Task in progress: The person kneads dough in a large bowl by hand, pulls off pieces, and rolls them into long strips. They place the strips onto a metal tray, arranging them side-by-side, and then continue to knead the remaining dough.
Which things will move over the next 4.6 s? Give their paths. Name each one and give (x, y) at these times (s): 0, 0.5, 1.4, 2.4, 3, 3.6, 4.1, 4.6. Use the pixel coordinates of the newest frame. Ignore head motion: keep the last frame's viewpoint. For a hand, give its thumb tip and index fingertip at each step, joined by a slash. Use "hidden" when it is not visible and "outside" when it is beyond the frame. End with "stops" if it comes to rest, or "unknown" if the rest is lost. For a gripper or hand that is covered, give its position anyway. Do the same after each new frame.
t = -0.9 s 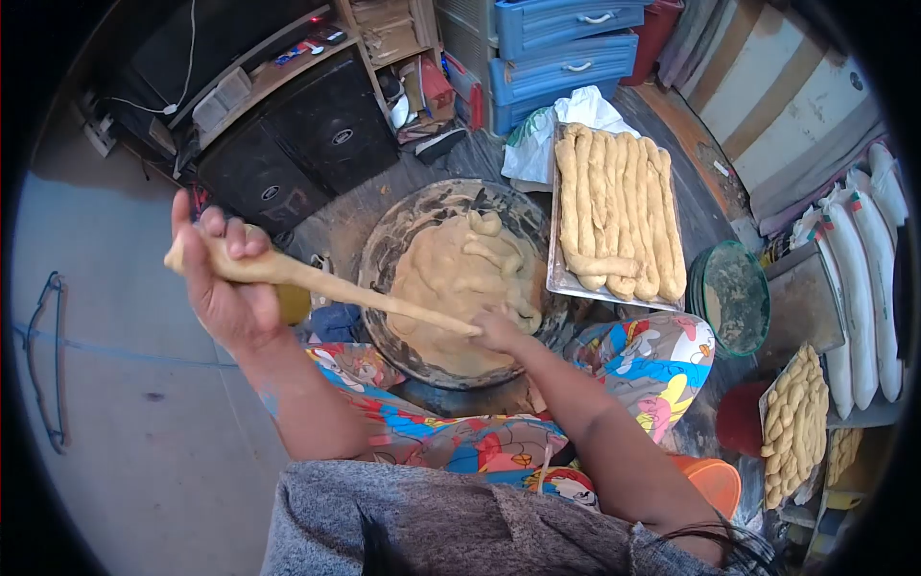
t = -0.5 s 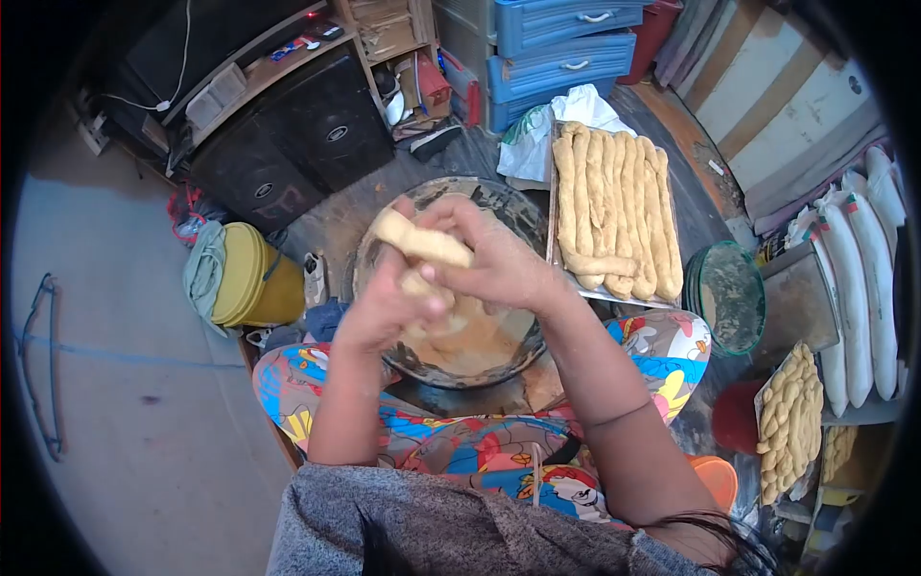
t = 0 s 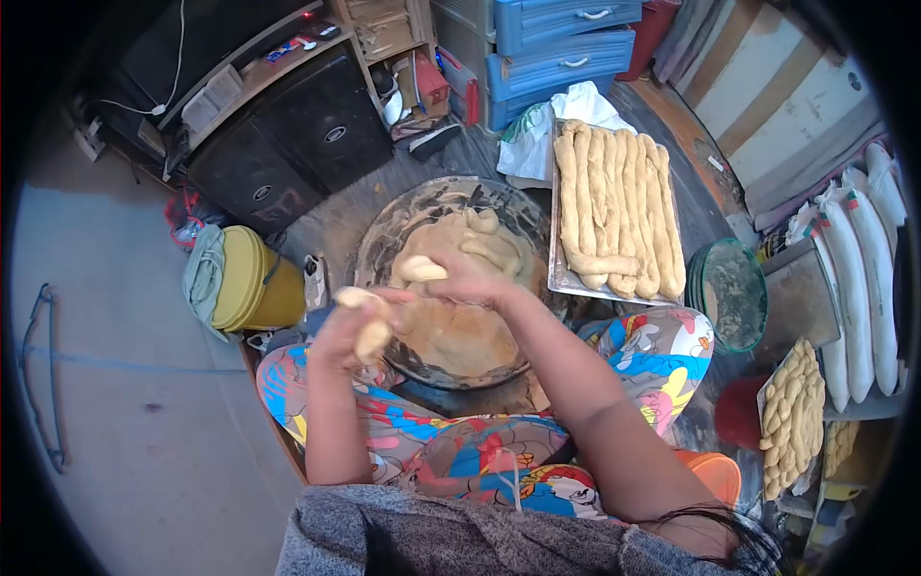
long dough strip: (389, 292) (288, 284) (246, 244) (572, 209) (564, 246) (580, 221) (658, 210) (636, 228)
left hand: (367, 302)/(403, 294) (181, 305)/(186, 210) (102, 361)/(157, 135) (576, 156)/(591, 164) (523, 211)/(528, 219) (578, 180)/(564, 167) (692, 185)/(683, 171) (622, 211)/(593, 219)
right hand: (418, 292)/(414, 277) (456, 337)/(460, 323) (463, 382)/(461, 358) (646, 261)/(650, 226) (676, 260)/(666, 249) (646, 244)/(635, 212) (702, 204)/(696, 194) (689, 237)/(686, 227)

